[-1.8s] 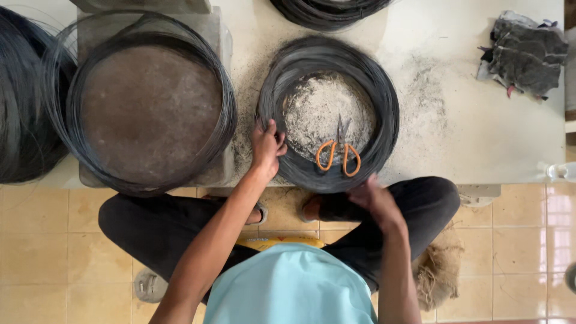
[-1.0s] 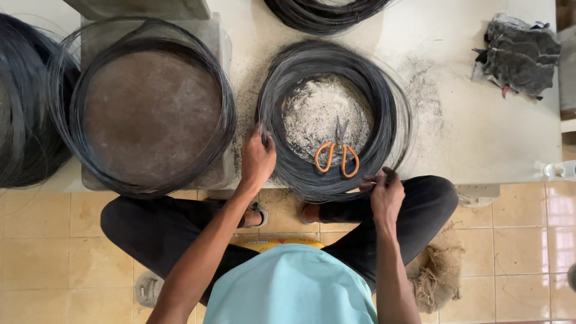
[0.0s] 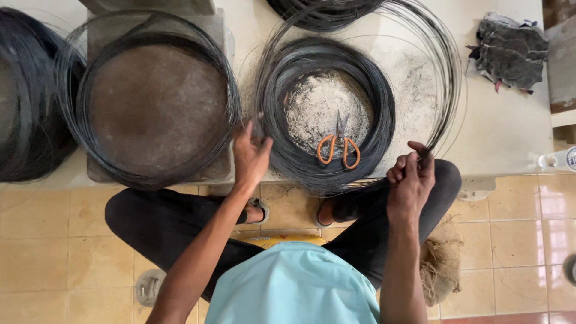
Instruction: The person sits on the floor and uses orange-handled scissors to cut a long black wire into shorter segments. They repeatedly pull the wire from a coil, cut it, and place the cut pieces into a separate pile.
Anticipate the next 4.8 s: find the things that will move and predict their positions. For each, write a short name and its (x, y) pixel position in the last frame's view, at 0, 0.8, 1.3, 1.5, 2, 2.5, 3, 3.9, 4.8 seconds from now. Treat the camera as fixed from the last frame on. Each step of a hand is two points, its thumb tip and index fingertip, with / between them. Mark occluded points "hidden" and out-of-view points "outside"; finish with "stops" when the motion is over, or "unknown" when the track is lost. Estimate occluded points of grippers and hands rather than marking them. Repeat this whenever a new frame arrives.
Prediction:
orange-handled scissors: (339, 142) (339, 142) (335, 140) (334, 132) (309, 178) (298, 161) (300, 170) (320, 118) (320, 118)
thin loop of black wire strands: (356, 95) (327, 125) (324, 131) (325, 133) (327, 145) (331, 152) (331, 152) (336, 145) (364, 96)
left hand: (269, 141)/(253, 120) (266, 128)/(269, 133) (272, 140)/(269, 141) (272, 138)/(272, 137) (278, 142)/(277, 141) (290, 158)/(292, 150) (293, 156)/(293, 144) (283, 129)/(283, 127) (264, 53)/(266, 63)
right hand: (414, 152)/(411, 143) (383, 167)/(389, 174) (325, 150)/(342, 149) (330, 142)/(343, 137) (306, 205)/(315, 175) (296, 175)/(302, 160) (299, 171)/(304, 167) (403, 127)/(401, 141) (461, 66)/(451, 67)

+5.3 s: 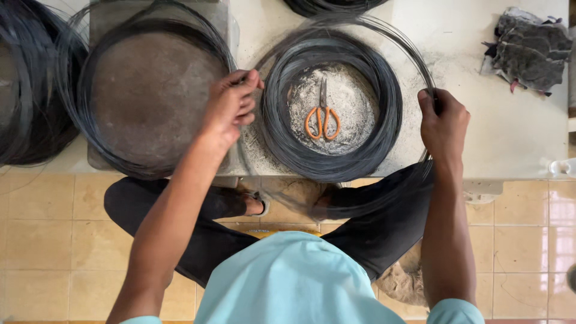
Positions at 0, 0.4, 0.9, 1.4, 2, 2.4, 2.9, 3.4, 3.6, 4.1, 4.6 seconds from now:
orange-handled scissors: (323, 113) (323, 113) (321, 106) (338, 199) (321, 167) (324, 160) (317, 156) (315, 155) (324, 146) (312, 132) (312, 132)
thin loop of black wire strands: (340, 117) (336, 114) (326, 116) (326, 115) (330, 121) (332, 137) (335, 143) (335, 143) (331, 143) (334, 133) (363, 108)
left hand: (259, 75)/(261, 84) (280, 84)/(284, 98) (280, 100)/(284, 111) (279, 93)/(282, 106) (291, 112)/(283, 117) (308, 146)/(295, 133) (307, 149)/(307, 143) (306, 144)/(306, 140) (301, 136)/(300, 133) (309, 118)/(310, 114) (312, 111)/(323, 103)
right hand: (423, 94)/(422, 101) (373, 103)/(392, 98) (309, 123)/(328, 121) (344, 201)/(347, 219) (315, 168)/(313, 181) (319, 162)/(319, 176) (318, 148)/(313, 170) (303, 153)/(314, 171) (314, 142)/(321, 162) (367, 120)/(382, 120) (406, 115)/(457, 105)

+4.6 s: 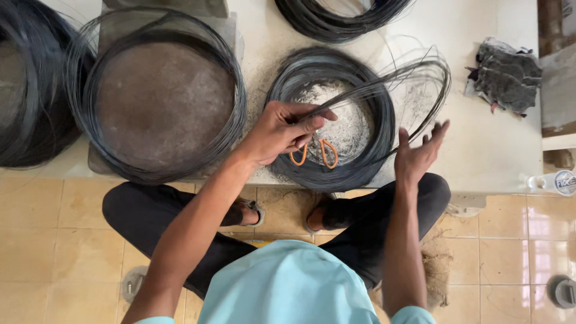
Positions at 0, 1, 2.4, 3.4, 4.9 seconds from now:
thin loop of black wire strands: (364, 121) (358, 67) (345, 102) (301, 45) (326, 105)
left hand: (323, 121)/(333, 114) (250, 36)/(266, 28) (264, 81)/(271, 85) (126, 44)/(154, 58) (143, 137)/(164, 143)
right hand: (402, 130)/(448, 122) (410, 142)/(395, 160) (419, 131)/(417, 120) (462, 71)/(436, 73) (462, 137)/(450, 136)

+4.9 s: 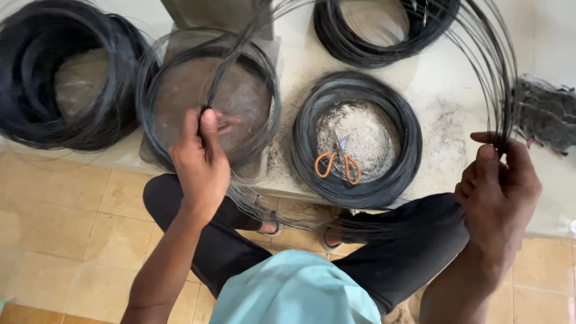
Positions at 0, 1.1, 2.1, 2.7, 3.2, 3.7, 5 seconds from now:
thin loop of black wire strands: (360, 103) (361, 122) (367, 144) (397, 116) (404, 91) (365, 44) (370, 94)
left hand: (209, 114)/(222, 124) (283, 114)/(288, 119) (311, 136)/(315, 141) (293, 102)/(298, 122) (280, 64)/(275, 85) (215, 35)/(224, 66) (248, 86)/(262, 103)
right hand: (486, 144)/(474, 144) (426, 132)/(425, 133) (333, 152)/(330, 151) (453, 170)/(449, 166) (529, 117)/(514, 127) (520, 62)/(491, 84) (495, 100)/(478, 115)

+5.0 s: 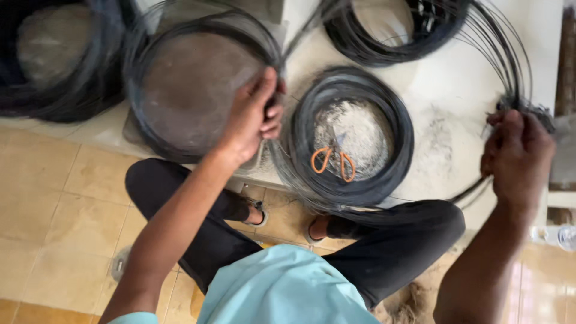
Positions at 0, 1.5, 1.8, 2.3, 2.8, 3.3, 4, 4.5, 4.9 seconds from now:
thin loop of black wire strands: (396, 95) (496, 99) (452, 88) (440, 87) (437, 92) (433, 97) (446, 102) (437, 90) (408, 92)
left hand: (272, 73)/(282, 92) (377, 47)/(373, 74) (352, 48)/(348, 77) (317, 62)/(320, 86) (310, 67)/(313, 90) (303, 75)/(306, 99) (312, 78)/(316, 100) (306, 70)/(309, 92) (309, 66)/(312, 86)
right hand: (512, 113)/(493, 126) outside (524, 183)/(491, 160) (378, 193)/(382, 178) (329, 174)/(334, 164) (331, 186)/(342, 164) (339, 172)/(346, 177) (363, 180)/(356, 171) (395, 179)/(392, 176)

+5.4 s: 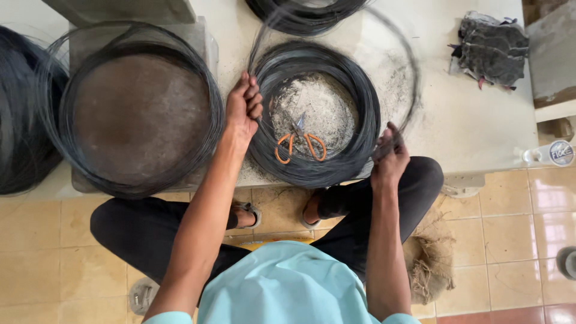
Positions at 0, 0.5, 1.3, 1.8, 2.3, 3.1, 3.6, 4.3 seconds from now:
orange-handled scissors: (298, 140) (298, 140) (298, 140) (298, 140) (298, 140) (302, 130) (354, 198) (337, 193)
thin loop of black wire strands: (333, 95) (318, 115) (312, 112) (308, 111) (303, 111) (294, 112) (296, 107) (305, 117)
left hand: (243, 72)/(252, 83) (263, 98)/(248, 103) (344, 156)/(343, 151) (347, 170)/(340, 162) (339, 163)/(333, 155) (327, 156)/(321, 147) (324, 160)/(323, 157) (316, 176)/(322, 172)
right hand: (390, 131)/(391, 124) (373, 133)/(370, 129) (366, 127)/(363, 122) (370, 128)/(368, 118) (371, 120)/(367, 115) (316, 149)/(312, 137) (348, 207)/(348, 198) (330, 196)/(341, 198)

